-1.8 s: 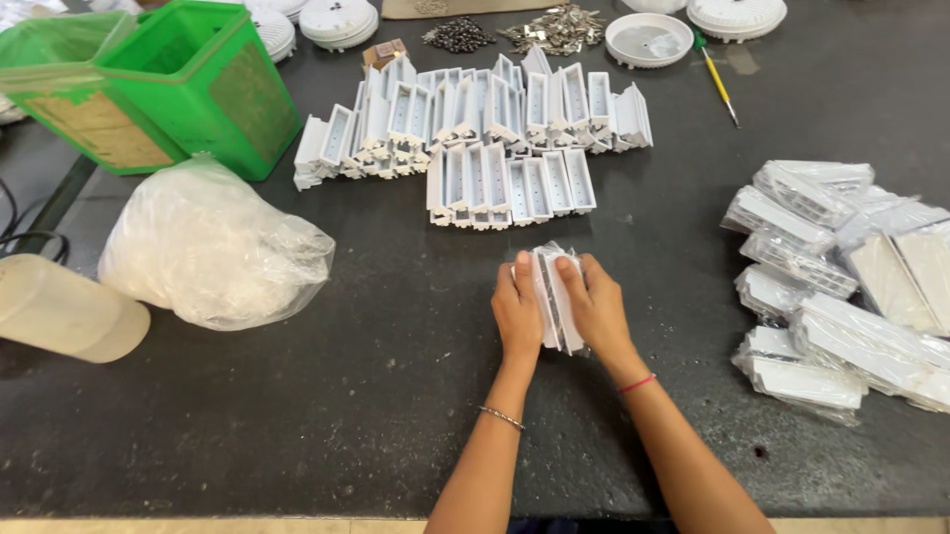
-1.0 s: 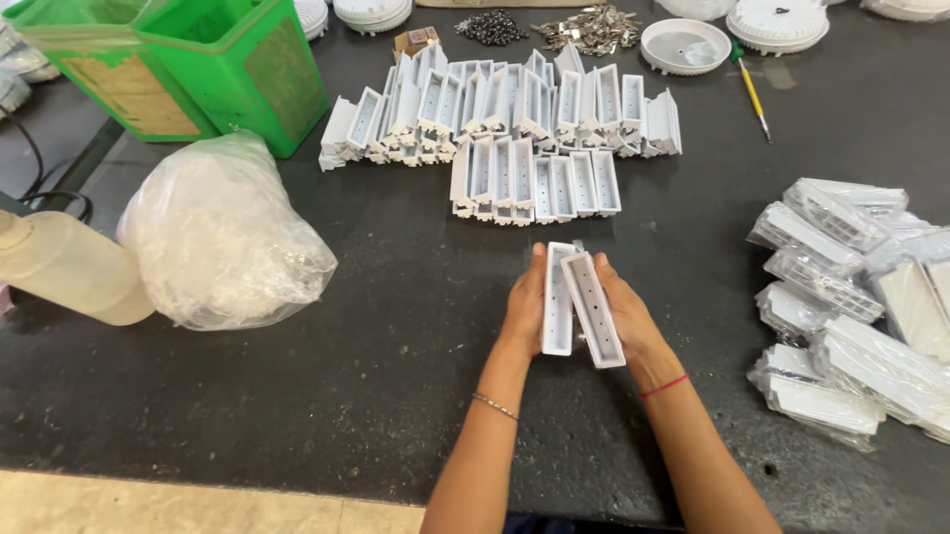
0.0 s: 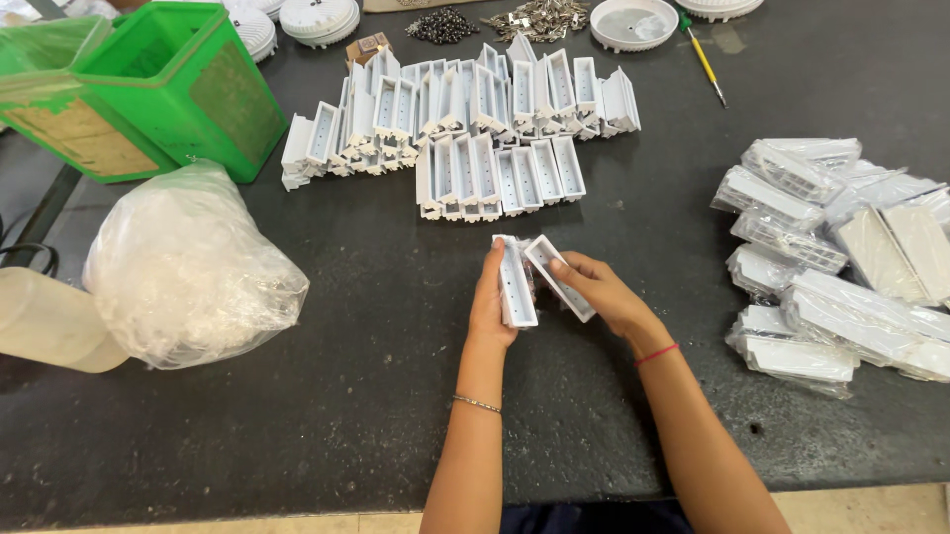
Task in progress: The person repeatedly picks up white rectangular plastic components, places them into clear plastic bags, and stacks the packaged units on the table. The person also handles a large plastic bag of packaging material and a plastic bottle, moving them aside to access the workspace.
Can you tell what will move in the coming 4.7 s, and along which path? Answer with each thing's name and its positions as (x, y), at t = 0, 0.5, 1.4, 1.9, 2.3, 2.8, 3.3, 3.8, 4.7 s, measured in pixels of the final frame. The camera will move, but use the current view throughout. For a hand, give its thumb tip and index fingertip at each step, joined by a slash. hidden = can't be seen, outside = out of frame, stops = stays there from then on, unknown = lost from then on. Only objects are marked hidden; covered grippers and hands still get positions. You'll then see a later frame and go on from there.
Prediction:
white rectangular plastic component: (560, 277) (565, 262) (646, 228) (678, 228) (605, 258) (635, 242) (636, 245) (624, 248) (583, 259)
white rectangular plastic component: (515, 282) (528, 275) (510, 267) (513, 265) (493, 270) (464, 273) (468, 276) (447, 278) (394, 268)
small clear plastic wrapper: (527, 264) (532, 241) (544, 234) (546, 233) (522, 235) (501, 232) (500, 234) (478, 233) (403, 226)
left hand: (496, 243)/(520, 259) (515, 236)/(526, 235) (488, 234)/(494, 232) (492, 234)/(499, 233) (462, 241)/(472, 238) (434, 244)/(448, 242) (436, 249)/(450, 246) (413, 252)/(429, 248) (350, 248)/(374, 239)
right hand: (555, 264)/(543, 265) (569, 263)/(574, 239) (702, 204)/(668, 185) (737, 205)/(706, 180) (614, 242)/(620, 227) (645, 229)/(607, 219) (646, 231)/(609, 226) (612, 236)/(574, 236) (536, 266)/(545, 264)

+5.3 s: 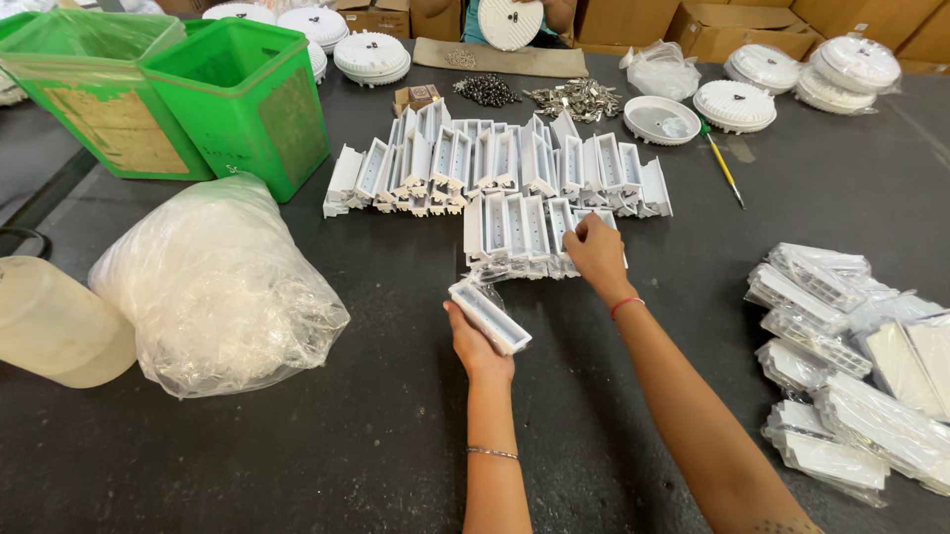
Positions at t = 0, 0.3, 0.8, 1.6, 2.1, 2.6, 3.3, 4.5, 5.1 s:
white rectangular plastic component: (561, 227) (556, 229) (612, 238) stops
white rectangular plastic component: (490, 316) (502, 317) (610, 341) (772, 403) (844, 375) (879, 368) (899, 364) (891, 365) (825, 354)
small clear plastic wrapper: (497, 274) (499, 283) (645, 310) (724, 355) (621, 397) (708, 448) (742, 459) (741, 464) (716, 468)
left hand: (446, 307)/(468, 291) (456, 305)/(478, 292) (551, 304)/(577, 309) (648, 329)/(656, 338) (595, 321)/(603, 347) (722, 347)/(704, 341) (787, 369)/(760, 353) (769, 357)/(759, 340) (710, 355)/(731, 358)
right hand: (570, 233)/(580, 234) (569, 236)/(578, 242) (706, 324)/(703, 322) (716, 380)/(710, 362) (761, 349)/(741, 336) (782, 341)/(766, 334) (795, 337)/(781, 328) (800, 340)/(788, 335) (823, 346)/(807, 338)

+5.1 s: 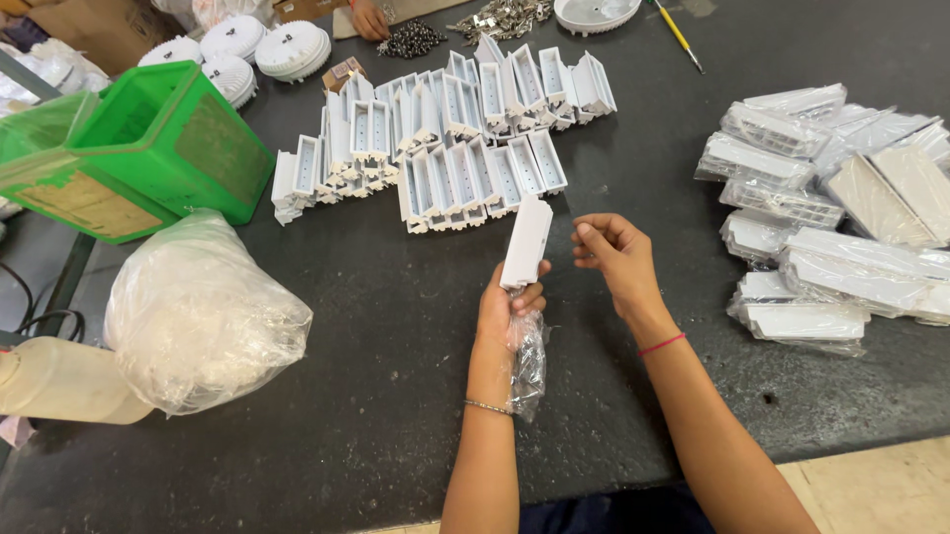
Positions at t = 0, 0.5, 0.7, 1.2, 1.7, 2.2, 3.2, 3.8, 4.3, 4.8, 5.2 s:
white rectangular plastic component: (525, 243) (526, 237) (517, 238) (517, 230) (512, 156) (486, 160) (505, 129) stops
small clear plastic wrapper: (527, 363) (529, 359) (530, 355) (509, 350) (464, 341) (449, 337) (198, 452) (477, 275) (361, 340) hidden hidden
large plastic bag of wrappers: (203, 314) (203, 314) (203, 314) (203, 314) (203, 314) (203, 314) (203, 314) (203, 314) (186, 295) (161, 275) (203, 256)
left hand: (511, 263)/(531, 261) (500, 251)/(518, 238) (502, 251)/(504, 231) (493, 257)/(475, 229) (415, 248)/(425, 241) (390, 256)/(405, 250) (424, 299)/(375, 257) (133, 478)/(55, 530) (131, 393)/(94, 401) (72, 373)/(62, 377) (107, 346)/(125, 340)
right hand: (584, 228)/(578, 223) (570, 234)/(564, 231) (559, 242)/(553, 240) (508, 267)/(516, 267) (477, 181)/(484, 184) (437, 189)/(449, 192) (464, 305)/(460, 283) (478, 276)/(481, 267) (371, 341)/(368, 334) (74, 363)/(49, 334) (176, 316)/(163, 296)

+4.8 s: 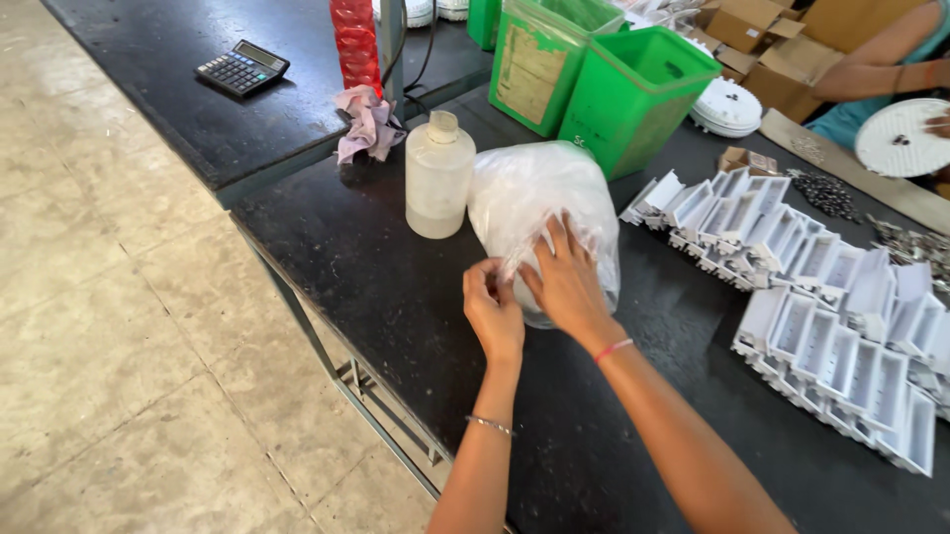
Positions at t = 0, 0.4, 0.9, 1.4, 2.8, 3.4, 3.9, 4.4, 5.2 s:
large plastic bag of wrappers: (543, 223) (552, 221) (708, 434) outside outside outside outside outside outside
left hand: (509, 271)/(499, 265) (523, 264)/(532, 272) (735, 475)/(740, 500) outside unknown
right hand: (522, 268)/(534, 234) (526, 262)/(530, 237) (667, 452)/(664, 432) outside outside unknown

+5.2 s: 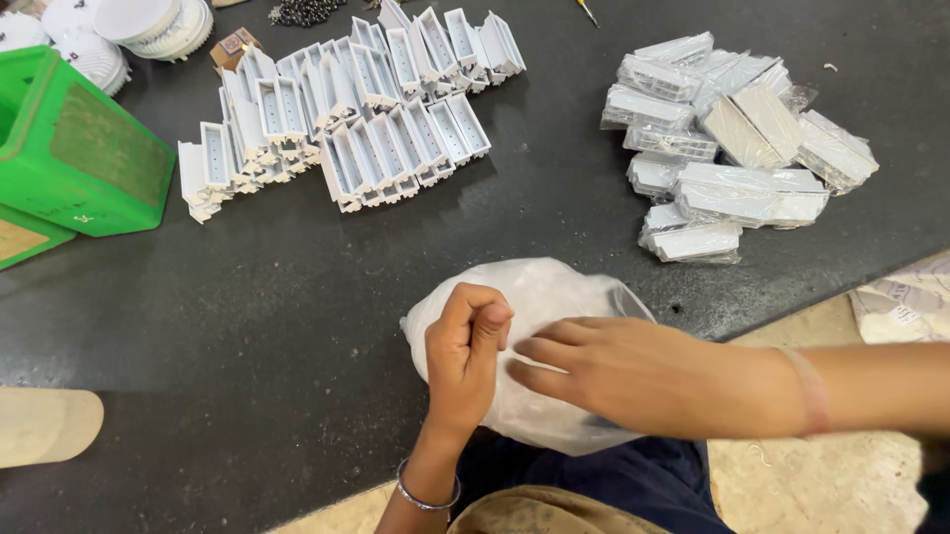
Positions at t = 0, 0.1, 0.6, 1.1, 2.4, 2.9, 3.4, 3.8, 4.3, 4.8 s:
large plastic bag of wrappers: (534, 349) (534, 344) (542, 311) (584, 312) (720, 300) (738, 322) (716, 328) (648, 382) (598, 400) (582, 407)
left hand: (499, 305)/(502, 317) (500, 297)/(504, 309) (575, 324)/(558, 311) (599, 294)/(601, 270) unknown
right hand: (583, 395)/(525, 368) (624, 421)/(575, 376) (669, 352)/(635, 331) (747, 283)/(719, 264) (706, 291)/(698, 226) (674, 299)/(671, 255) (658, 308)/(654, 293) (642, 311)/(639, 297) (594, 342)/(596, 326) (587, 310)/(590, 315)

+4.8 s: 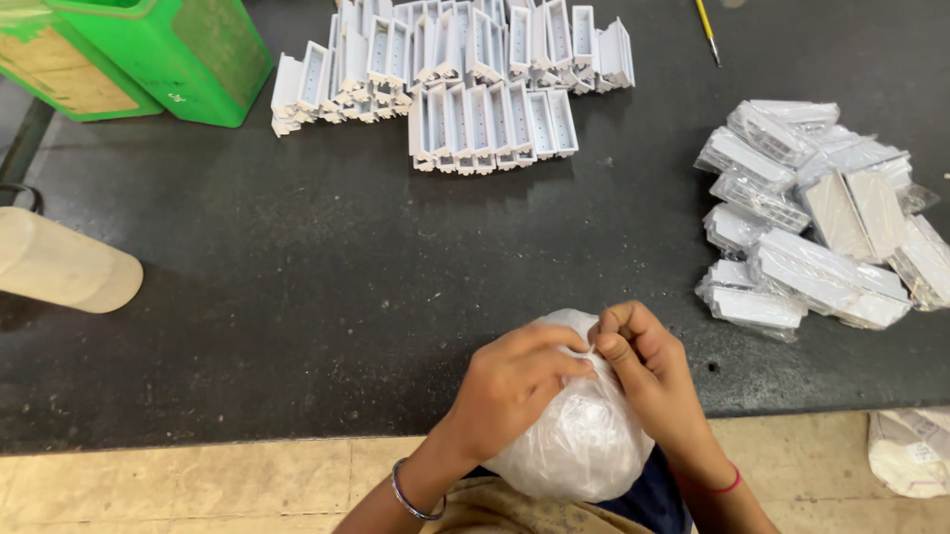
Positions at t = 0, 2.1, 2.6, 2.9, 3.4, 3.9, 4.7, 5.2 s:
large plastic bag of wrappers: (567, 423) (515, 333) (379, 395) (324, 402) (397, 326) (233, 279) (184, 232) (224, 197)
translucent plastic bottle: (62, 261) (62, 261) (62, 261) (62, 261) (62, 261) (62, 261) (43, 227) (76, 232)
left hand: (571, 375)/(581, 362) (536, 350)/(537, 332) (430, 367)/(427, 353) (381, 373)/(376, 362) (421, 358)/(416, 355) (352, 314)/(313, 281) (75, 204)/outside (92, 223)/outside
right hand: (601, 336)/(601, 342) (610, 287)/(611, 290) unknown

